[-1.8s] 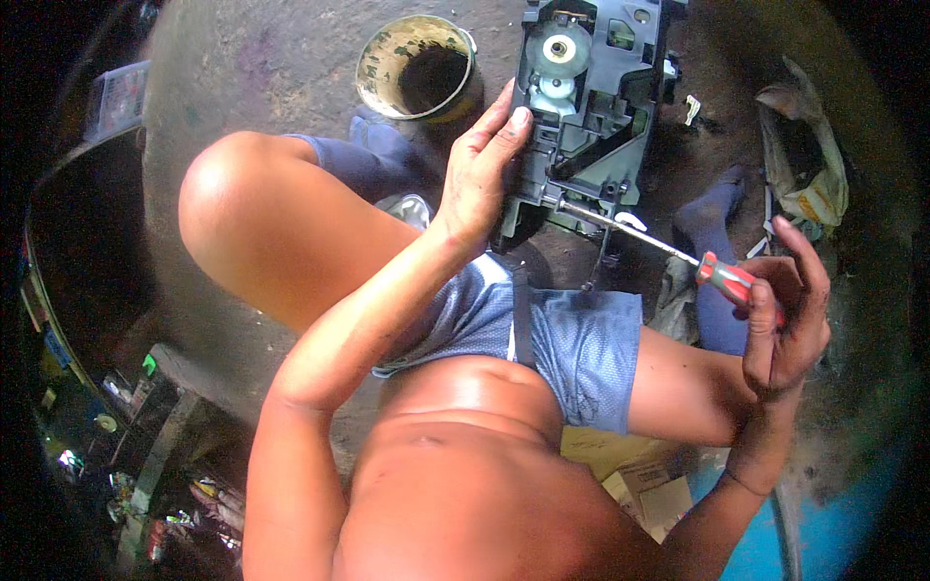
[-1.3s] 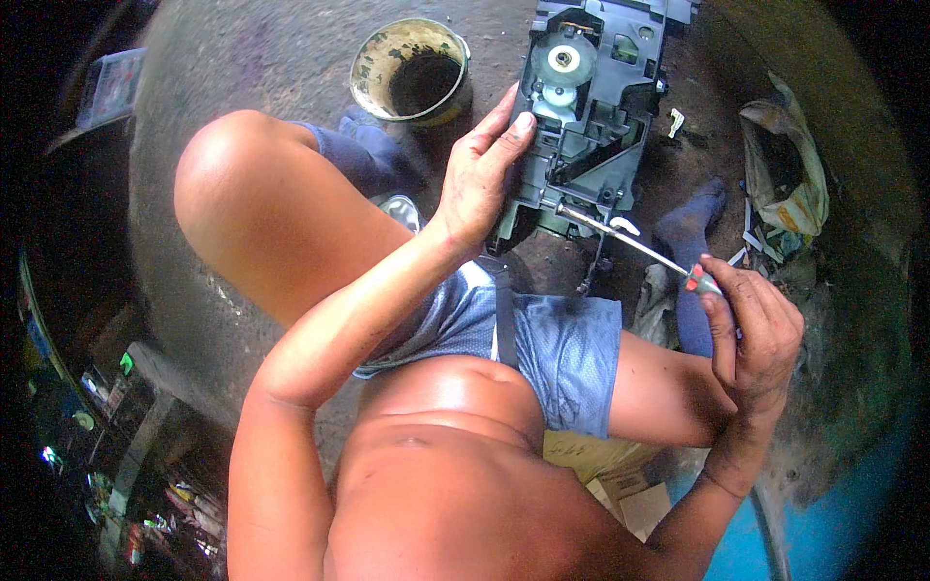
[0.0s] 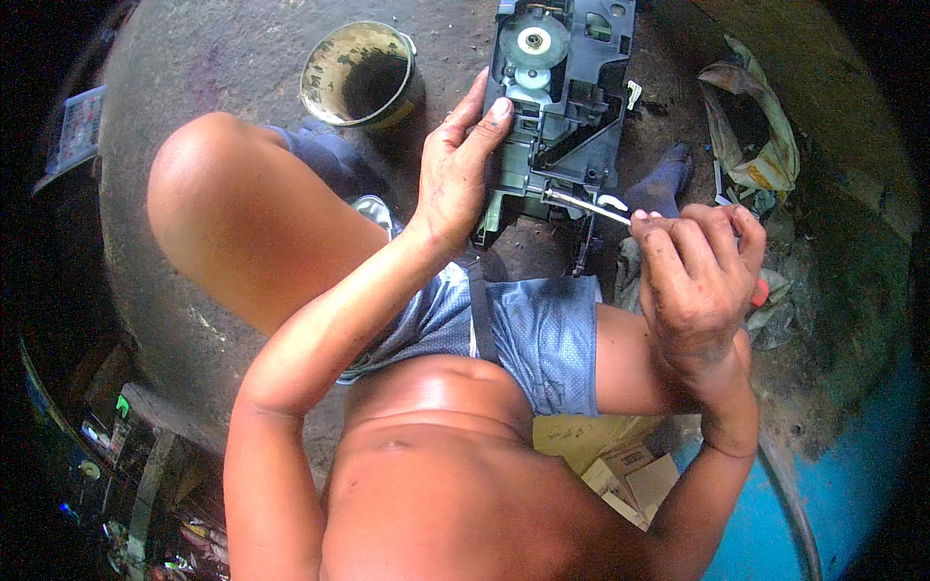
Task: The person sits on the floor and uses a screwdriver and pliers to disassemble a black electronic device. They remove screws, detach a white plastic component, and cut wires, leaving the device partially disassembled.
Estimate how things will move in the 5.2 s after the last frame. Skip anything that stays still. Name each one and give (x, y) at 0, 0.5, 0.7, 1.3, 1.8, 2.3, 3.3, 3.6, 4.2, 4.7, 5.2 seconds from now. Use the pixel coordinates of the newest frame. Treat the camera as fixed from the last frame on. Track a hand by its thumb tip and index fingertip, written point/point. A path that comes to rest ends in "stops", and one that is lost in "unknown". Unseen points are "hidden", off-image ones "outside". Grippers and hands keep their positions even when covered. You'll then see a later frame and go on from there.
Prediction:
black printer assembly: (559, 109) (567, 108) (569, 110) (585, 112) (578, 113) (575, 113) (582, 113) (584, 112) (585, 113) (578, 110) (585, 112)
red and grey screwdriver: (657, 237) (665, 235) (669, 237) (690, 243) (676, 237) (675, 237) (684, 228) (696, 248) (704, 257) (671, 201) (689, 198)
left hand: (508, 103)/(499, 75) (517, 103)/(500, 75) (519, 106)/(502, 76) (529, 112)/(510, 82) (528, 109)/(508, 81) (528, 106)/(506, 76) (532, 108)/(511, 78) (532, 112)/(509, 83) (536, 111)/(516, 84) (561, 131)/(511, 73) (558, 139)/(504, 78)
right hand: (649, 240)/(649, 218) (632, 230)/(633, 210) (635, 231)/(635, 225) (671, 241)/(660, 218) (653, 238)/(641, 216) (642, 232)/(645, 220) (673, 227)/(663, 195) (676, 254)/(639, 199) (670, 247)/(661, 212) (605, 208)/(656, 150) (630, 216)/(674, 145)

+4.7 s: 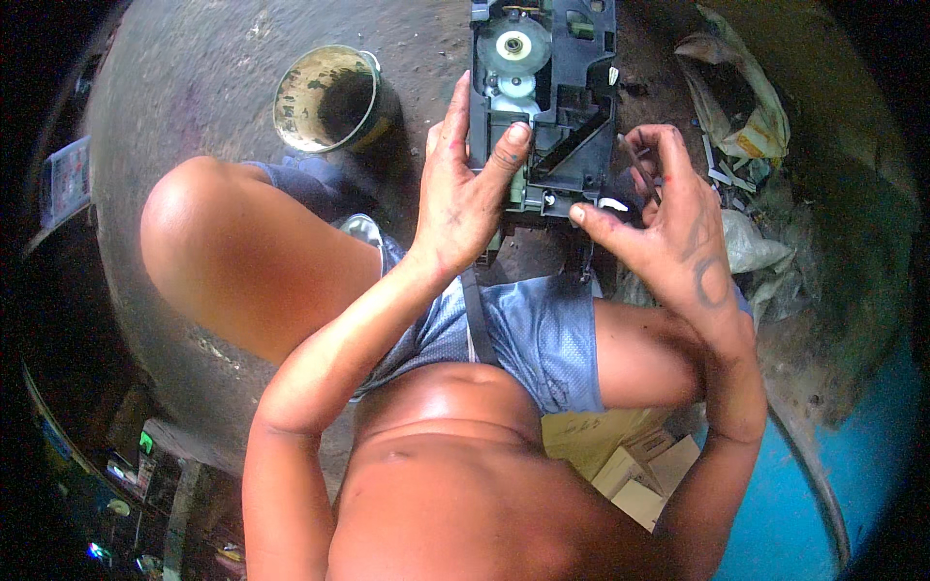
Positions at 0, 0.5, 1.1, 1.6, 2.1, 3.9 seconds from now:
black printer assembly: (543, 109) (552, 110) (475, 122) (622, 121) (635, 117) (595, 101)
red and grey screwdriver: (651, 192) (668, 186) (634, 218) (695, 259) (657, 265) (641, 319)
left hand: (527, 134)/(472, 80) (526, 143)/(468, 86) (431, 136)/(418, 99) (606, 200)/(543, 87) (626, 188)/(561, 87) (515, 54)/(501, 40)
right hand: (582, 208)/(629, 139) (609, 212)/(646, 133) (636, 202)/(613, 221) (698, 322)/(710, 262) (645, 322)/(669, 263) (638, 364)/(650, 318)

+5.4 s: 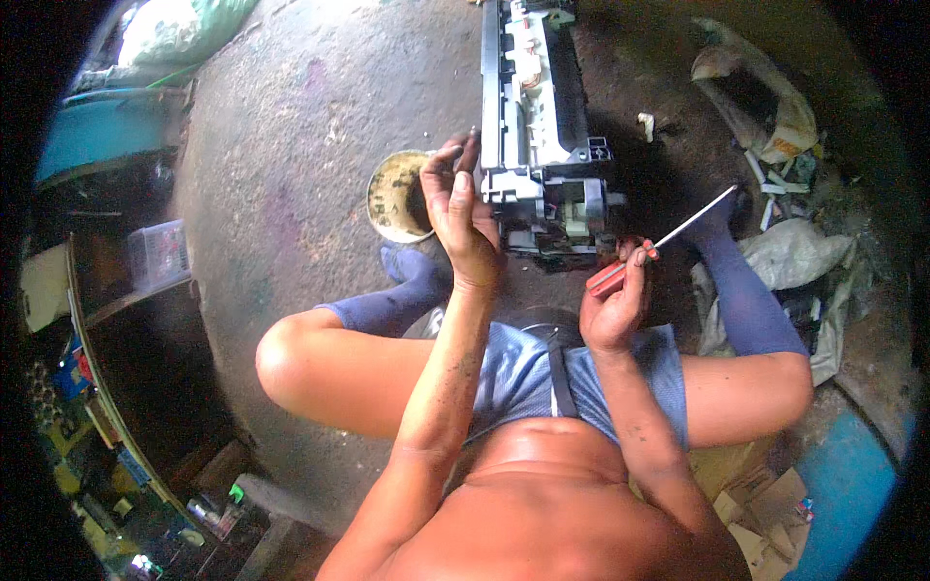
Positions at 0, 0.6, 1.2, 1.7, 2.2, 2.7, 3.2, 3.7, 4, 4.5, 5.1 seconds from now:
black printer assembly: (538, 123) (530, 198) (531, 197) (536, 202) (537, 202) (537, 200) (524, 192) (523, 185) (517, 186) (519, 194) (522, 202)
red and grey screwdriver: (657, 245) (651, 294) (607, 285) (616, 287) (617, 287) (618, 272) (613, 279) (610, 286) (606, 283) (608, 281) (612, 278)
left hand: (467, 170)/(470, 149) (494, 224)/(487, 205) (494, 222)/(490, 201) (505, 224)/(495, 202) (505, 223)/(497, 202) (509, 222)/(496, 200) (501, 221)/(492, 201) (495, 222)/(487, 203) stops
right hand: (642, 255)/(631, 240) (658, 307)/(661, 300) (624, 293)/(632, 287) (632, 293)/(639, 288) (633, 293)/(639, 288) (635, 285)/(632, 262) (654, 263)/(655, 246) (630, 301)/(651, 236) (631, 294)/(658, 223) (635, 291)/(660, 221) (645, 282)/(651, 223)

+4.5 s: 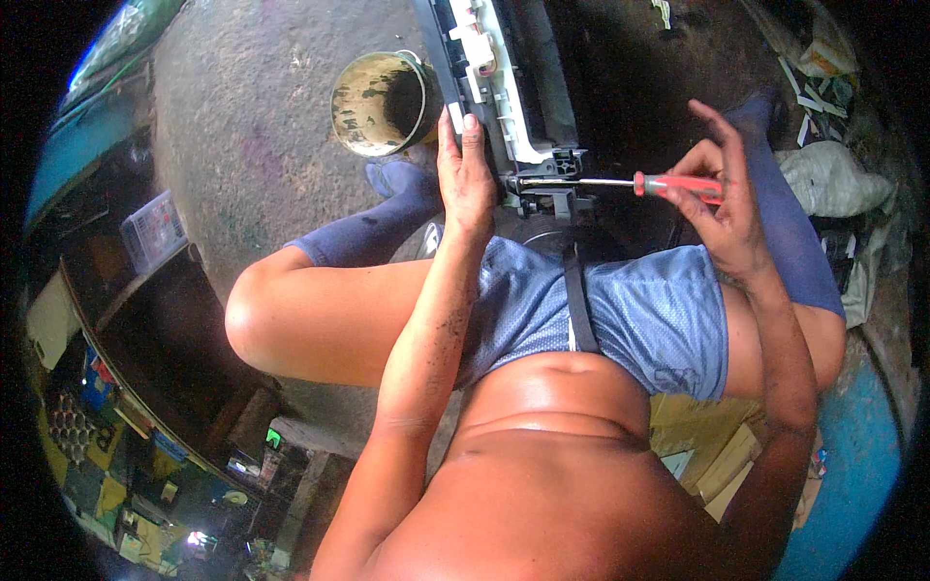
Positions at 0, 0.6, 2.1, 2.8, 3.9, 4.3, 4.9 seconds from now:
black printer assembly: (503, 80) (507, 89) (551, 79) (492, 39) outside outside outside
red and grey screwdriver: (628, 183) (634, 179) (660, 187) (720, 105) hidden (730, 104) outside
left hand: (470, 116)/(468, 99) (468, 115)/(469, 99) (536, 112)/(501, 86) outside outside (521, 33)/(371, 17) outside
right hand: (664, 197)/(693, 108) (677, 186)/(682, 109) (669, 185)/(668, 171) (697, 68)/(706, 75) (843, 79)/(821, 40) (770, 139)/(748, 105) outside

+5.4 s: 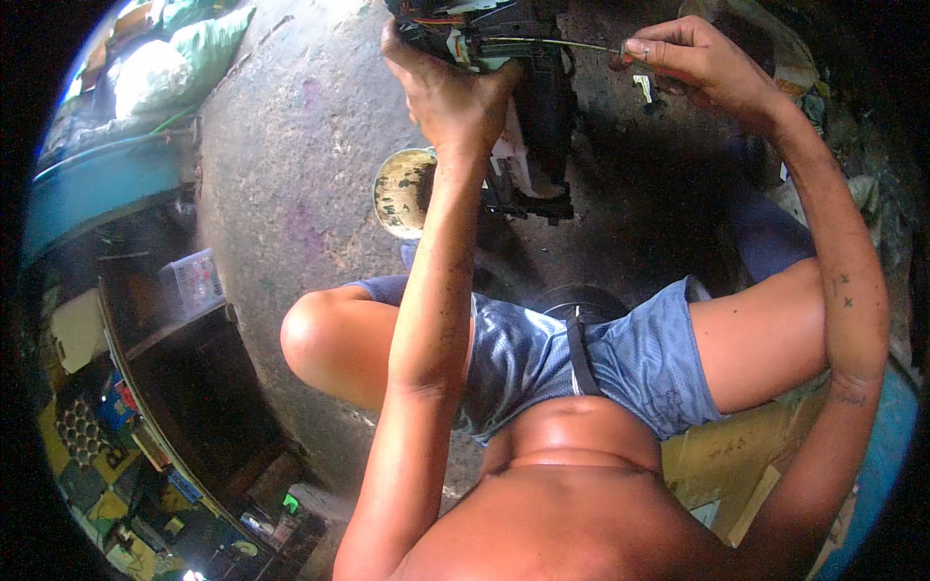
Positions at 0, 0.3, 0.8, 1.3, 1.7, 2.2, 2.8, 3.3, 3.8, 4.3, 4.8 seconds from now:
black printer assembly: (506, 61) (505, 63) (506, 58) (496, 62) (500, 61) (472, 59) (460, 59) (462, 61) (482, 53) (510, 40) (503, 40)
red and grey screwdriver: (613, 49) (620, 60) (619, 40) (604, 41) (603, 34) (581, 35) (569, 30) (575, 27) (601, 32) (618, 39) (612, 39)
left hand: (505, 46)/(405, 15) (516, 60)/(400, 21) (515, 41)/(411, 4) (495, 39)/(403, 11) (492, 38)/(398, 17) (483, 58)/(372, 37) (479, 57)/(361, 45) (479, 55)/(364, 41) (509, 57)/(387, 39) (533, 50)/(405, 25) (531, 51)/(405, 24)
right hand: (632, 51)/(627, 68) (637, 51)/(635, 78) (656, 53)/(630, 20) (639, 43)/(631, 39) (633, 31)/outside (619, 41)/outside (614, 28)/outside (615, 33)/outside (644, 46)/outside (629, 49)/(627, 28) (615, 45)/(607, 18)

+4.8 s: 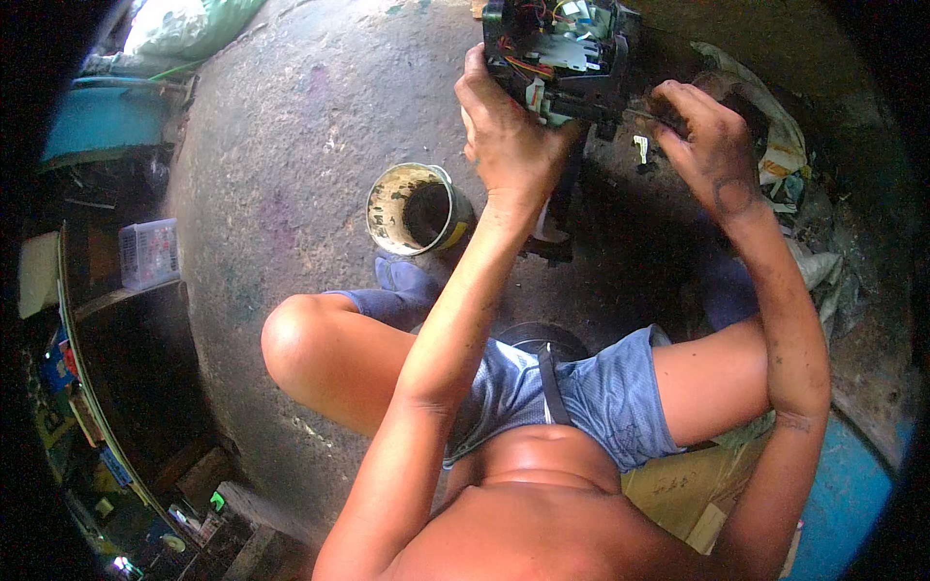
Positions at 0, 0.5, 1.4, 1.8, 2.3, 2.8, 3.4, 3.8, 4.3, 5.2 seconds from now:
black printer assembly: (561, 93) (557, 93) (575, 230) (573, 226) (563, 221) (572, 220) (581, 214) (584, 209) (577, 200) (520, 221)
red and grey screwdriver: (654, 119) (652, 126) (655, 285) (663, 277) (656, 301) (669, 299) (689, 204) (706, 151) (638, 82) (721, 141)
white and black plastic component with yellow wire: hidden hidden (604, 176) (598, 175) (590, 178) (602, 177) (607, 181) (614, 179) (614, 178) (692, 187)
left hand: (578, 109)/(478, 48) (570, 108)/(473, 46) (562, 360)/(527, 310) (580, 275)/(506, 197) (540, 283)/(514, 184) (548, 281)/(526, 182) (561, 284)/(532, 182) (565, 286)/(540, 180) (559, 285)/(539, 177) (495, 285)/(465, 194)
right hand: (654, 125)/(656, 100) (647, 131)/(649, 106) (625, 291)/(636, 284) (625, 292)/(639, 281) (632, 294)/(645, 283) (642, 296)/(655, 280) (665, 210)/(681, 197) (672, 147)/(682, 138) (622, 100)/(633, 89) (692, 143)/(677, 127)

